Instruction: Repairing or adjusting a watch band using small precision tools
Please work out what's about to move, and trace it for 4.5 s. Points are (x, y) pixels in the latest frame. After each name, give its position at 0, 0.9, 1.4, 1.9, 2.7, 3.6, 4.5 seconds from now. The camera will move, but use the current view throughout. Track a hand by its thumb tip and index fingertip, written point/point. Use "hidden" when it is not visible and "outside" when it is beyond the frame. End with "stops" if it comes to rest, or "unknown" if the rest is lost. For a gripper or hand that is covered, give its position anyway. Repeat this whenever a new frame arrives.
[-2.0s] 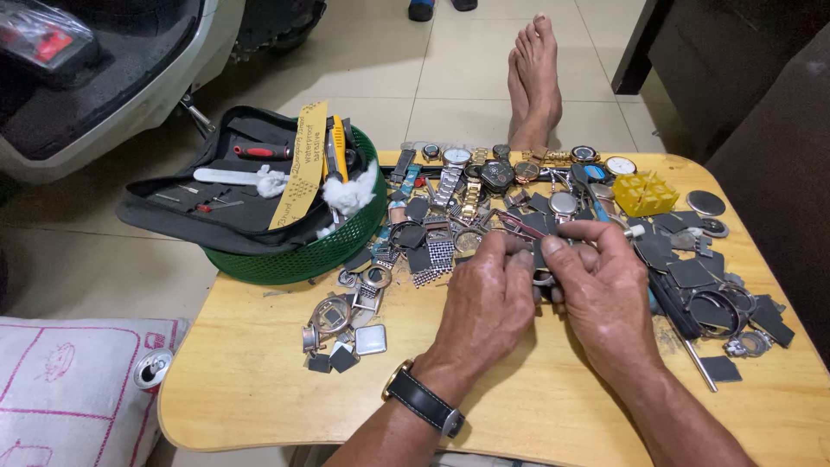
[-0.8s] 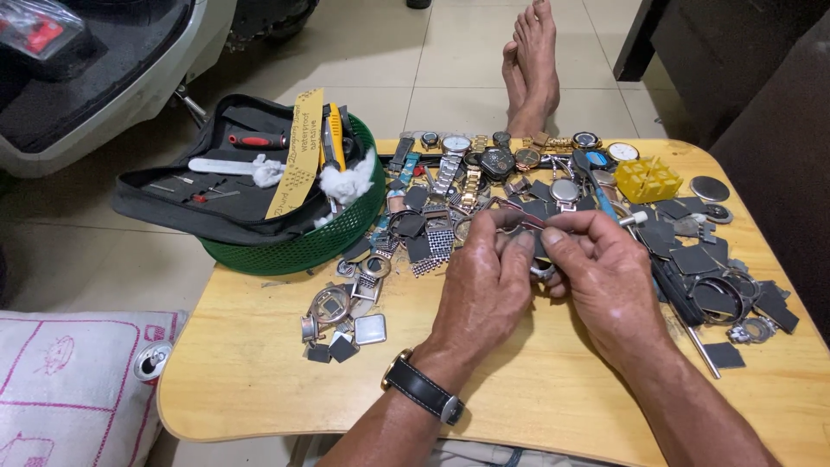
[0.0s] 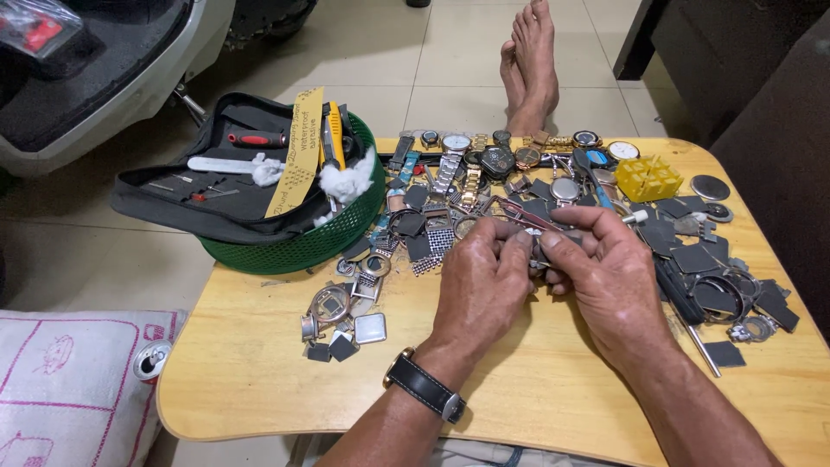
right hand: (546, 235)/(556, 214) (546, 232)/(565, 209) (559, 223)/(574, 210) (536, 231)/(552, 212) (539, 238)/(549, 226) (544, 231)/(560, 212) (530, 237)/(551, 217)

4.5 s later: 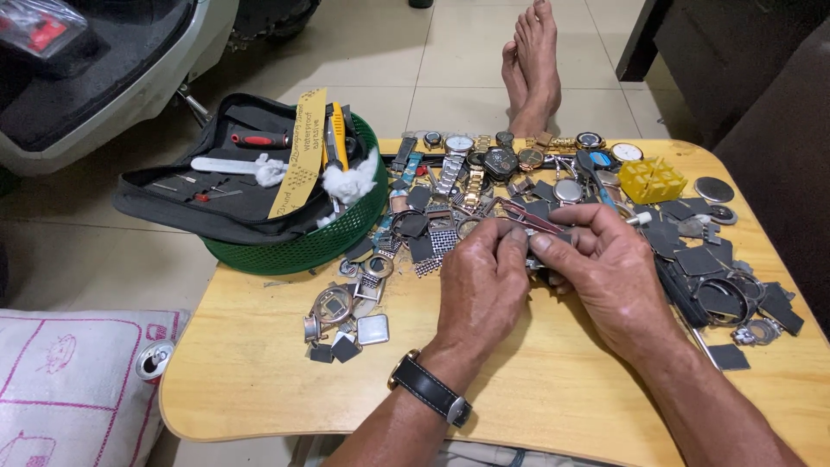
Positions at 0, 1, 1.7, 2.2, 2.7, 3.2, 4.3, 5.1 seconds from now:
small dark sandpaper piece: (565, 237) (566, 233) hidden hidden hidden hidden (532, 246) (536, 247)
right hand: (534, 238)/(555, 218) (543, 230)/(559, 218) (538, 240)/(559, 215) (551, 228)/(562, 219) (551, 224)/(557, 216) (549, 227)/(563, 213) (539, 228)/(553, 218) (550, 223)/(564, 212)

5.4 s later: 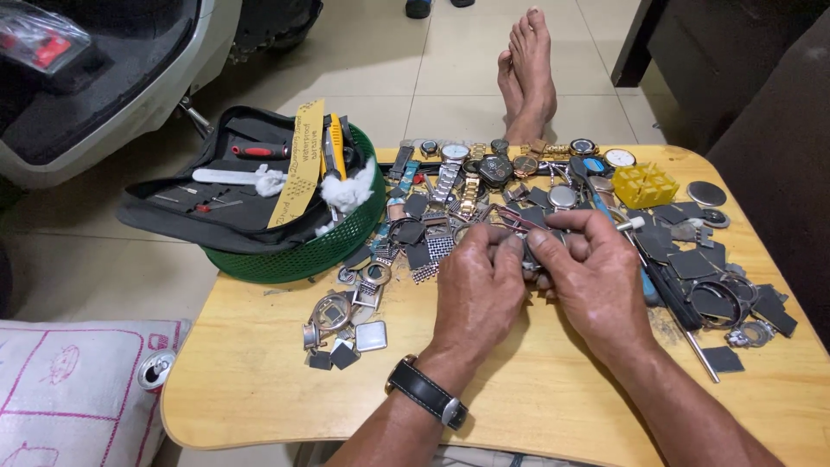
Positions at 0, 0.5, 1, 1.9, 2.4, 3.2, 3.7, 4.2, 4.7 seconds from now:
small dark sandpaper piece: (558, 237) hidden hidden hidden hidden (533, 221) (540, 257) hidden hidden
left hand: (505, 244)/(516, 245) (521, 251)/(526, 247) (519, 253)/(528, 248) (516, 250)/(522, 247) (514, 248)/(526, 247) (515, 253)/(511, 217) (512, 253)/(530, 257) stops
right hand: (538, 237)/(551, 221) (547, 229)/(568, 216) (550, 227)/(561, 214) (549, 229)/(559, 222) (540, 240)/(557, 215) (534, 238)/(545, 226) (544, 232)/(557, 223) stops

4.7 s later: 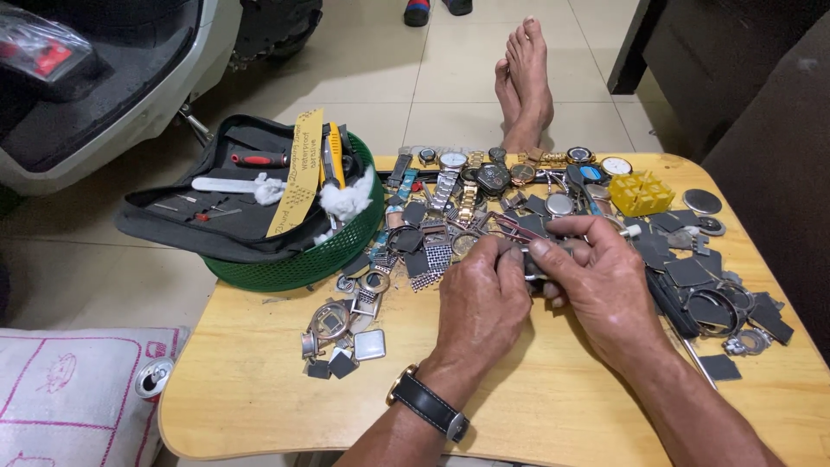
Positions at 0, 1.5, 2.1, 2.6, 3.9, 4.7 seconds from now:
small dark sandpaper piece: hidden (538, 265) (567, 245) (567, 248) hidden (574, 248)

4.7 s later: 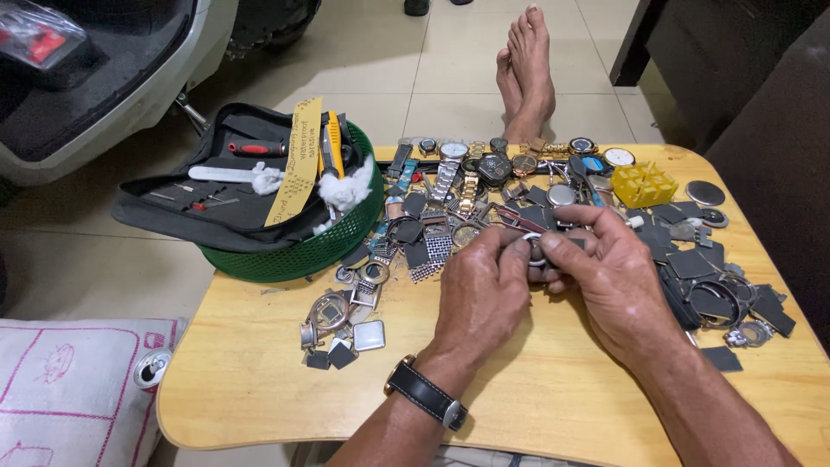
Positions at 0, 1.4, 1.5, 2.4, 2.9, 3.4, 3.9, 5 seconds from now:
silver watch case: (534, 252) (544, 264) (545, 265) (529, 255) (546, 266) (534, 258) (544, 265) (527, 254)
right hand: (547, 235)/(560, 212) (549, 230)/(564, 219) (549, 229)/(566, 217) (539, 239)/(550, 232) (555, 226)/(568, 217) (539, 241)/(557, 221) (547, 230)/(567, 216) (533, 240)/(555, 219)

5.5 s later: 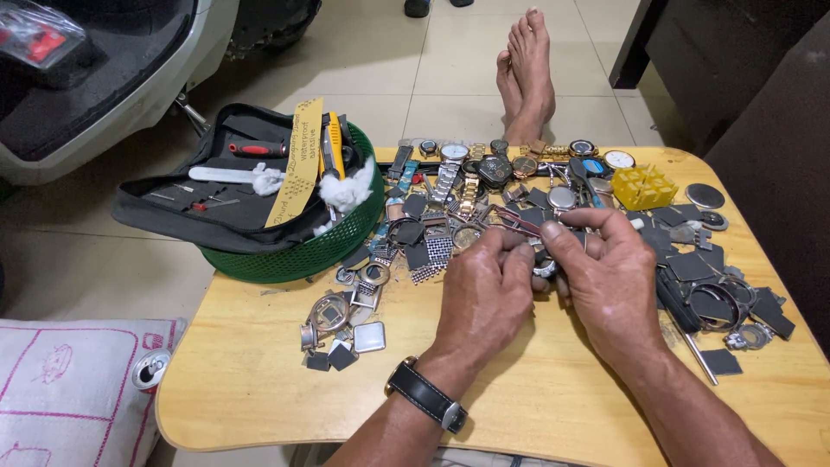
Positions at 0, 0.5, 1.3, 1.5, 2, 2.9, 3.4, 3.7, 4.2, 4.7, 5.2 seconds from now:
left hand: (526, 251)/(534, 252) (512, 247)/(529, 242) (533, 256)/(544, 255) (529, 252)/(539, 256) (514, 248)/(529, 247) (527, 263)/(518, 224) (521, 262)/(517, 225) (526, 264)/(523, 229) (529, 263)/(528, 232) (523, 258)/(522, 235) (529, 256)/(541, 257)
right hand: (556, 228)/(570, 219) (532, 242)/(553, 221) (559, 228)/(572, 222) (554, 233)/(571, 219) (539, 243)/(557, 221) (546, 241)/(562, 226) (554, 235)/(565, 224) (545, 239)/(560, 226) (552, 236)/(565, 219) (545, 243)/(561, 219) (547, 234)/(562, 218)

